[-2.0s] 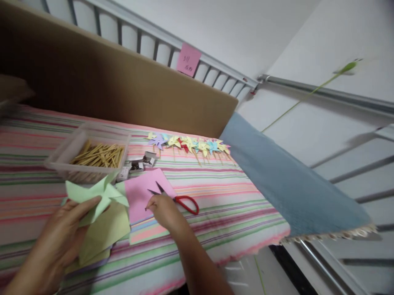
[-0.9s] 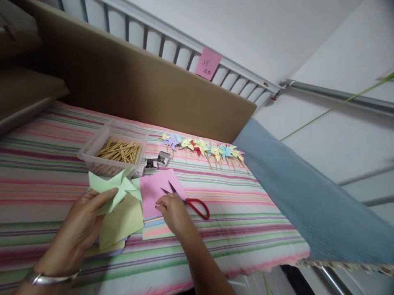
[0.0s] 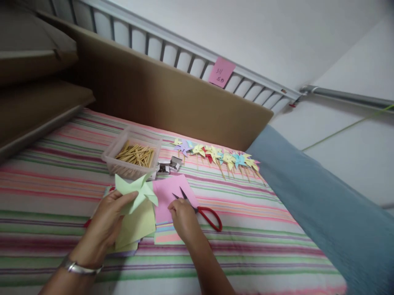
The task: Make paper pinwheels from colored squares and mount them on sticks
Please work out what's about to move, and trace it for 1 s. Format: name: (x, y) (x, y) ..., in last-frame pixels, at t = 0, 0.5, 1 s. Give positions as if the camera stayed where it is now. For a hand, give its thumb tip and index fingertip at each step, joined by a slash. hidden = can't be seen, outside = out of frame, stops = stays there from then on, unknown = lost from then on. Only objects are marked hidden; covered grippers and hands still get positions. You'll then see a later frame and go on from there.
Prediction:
light green paper pinwheel: (139, 192) (147, 194) (161, 200)
left hand: (143, 193)/(141, 193) (151, 195)/(149, 194) (170, 202)/(168, 200)

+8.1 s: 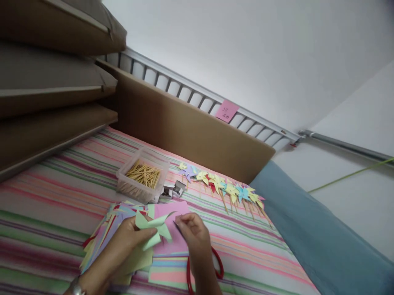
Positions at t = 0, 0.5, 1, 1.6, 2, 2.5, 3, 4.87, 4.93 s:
light green paper pinwheel: (155, 229) (128, 207) (133, 208) (178, 246) (179, 244) (174, 242) (173, 242) (151, 210) (150, 210)
wooden stick: hidden hidden (159, 174) (186, 224) (180, 231) hidden hidden (169, 234) (166, 233)
left hand: (160, 228)/(159, 227) (131, 205)/(139, 202) (135, 207)/(142, 202) (175, 244)/(174, 247) (174, 238)/(179, 239) (168, 236)/(174, 238) (166, 236)/(172, 237) (154, 209)/(151, 204) (153, 209)/(149, 204)
right hand: (178, 219)/(179, 220) (147, 179)/(140, 182) (169, 173)/(164, 171) (186, 226)/(186, 227) (180, 233)/(180, 235) (176, 238)/(175, 235) (175, 239)/(174, 234) (169, 240)/(168, 239) (169, 241)/(167, 241)

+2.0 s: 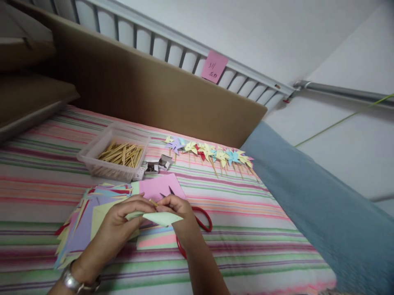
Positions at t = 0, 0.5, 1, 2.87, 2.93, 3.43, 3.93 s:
light green paper pinwheel: (156, 218) (150, 217) (149, 217) (124, 190) (122, 190) (124, 184) (127, 182)
wooden stick: (156, 205) hidden hidden (151, 208) (148, 208) (145, 202) (148, 203)
left hand: (149, 213)/(155, 214) (143, 212)/(148, 214) (141, 212)/(147, 213) (126, 188)/(125, 184) (123, 189)/(120, 184) (102, 184)/(94, 165) (99, 189)/(109, 181)
right hand: (156, 207)/(157, 209) (152, 213)/(151, 210) (152, 213)/(151, 209) (152, 213)/(150, 213) (152, 214)/(150, 215) (155, 213)/(154, 216) (157, 213)/(158, 216)

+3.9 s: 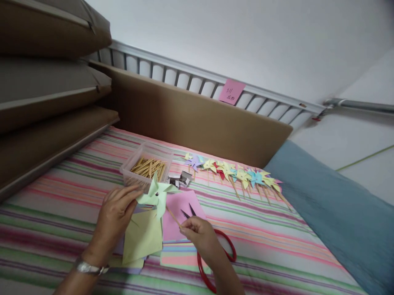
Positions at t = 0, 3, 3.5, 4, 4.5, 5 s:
light green paper pinwheel: (157, 194) (281, 183) stops
wooden stick: (174, 217) (287, 198) (288, 202) stops
right hand: (182, 228)/(182, 231) (302, 208)/(294, 209) (297, 210)/(300, 209) (292, 231)/(288, 228) (177, 219)/(174, 216) (161, 229)/(163, 216)

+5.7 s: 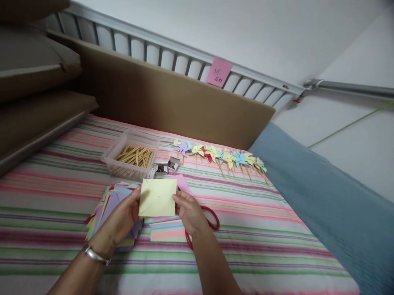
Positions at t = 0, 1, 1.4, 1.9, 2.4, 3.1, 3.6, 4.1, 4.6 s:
yellow paper square: (158, 197) (155, 202) (144, 195) (124, 195) (49, 221) hidden hidden hidden hidden
red-handled scissors: (200, 216) (200, 216) (191, 214) (194, 212) (204, 225) outside hidden hidden hidden
left hand: (144, 187)/(153, 190) (153, 194)/(160, 194) (146, 192)/(147, 189) (130, 194)/(130, 189) (60, 223)/(56, 212) unknown
right hand: (173, 195)/(173, 196) (170, 195)/(169, 198) (194, 207)/(192, 199) (196, 227)/(197, 211) (206, 244)/(212, 222) unknown

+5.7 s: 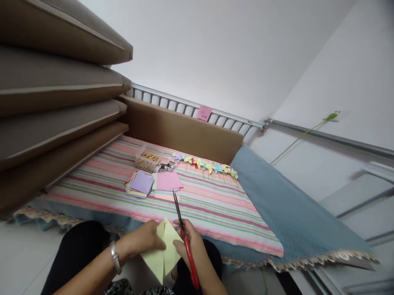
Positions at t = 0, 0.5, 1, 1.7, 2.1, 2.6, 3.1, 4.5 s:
yellow paper square: (163, 250) (161, 224) (142, 212) (148, 217) (148, 217) (148, 217) (148, 217) (144, 209)
red-handled scissors: (184, 234) (184, 224) (180, 239) (172, 265) (172, 264) (170, 263) (170, 262) (172, 220)
left hand: (165, 246)/(172, 242) (164, 223)/(168, 220) (147, 210)/(146, 208) (152, 214)/(151, 213) (151, 214)/(152, 214) (151, 215)/(151, 213) (151, 214)/(151, 212) (148, 210)/(148, 208)
right hand: (175, 242)/(175, 223) (173, 224)/(179, 213) unknown

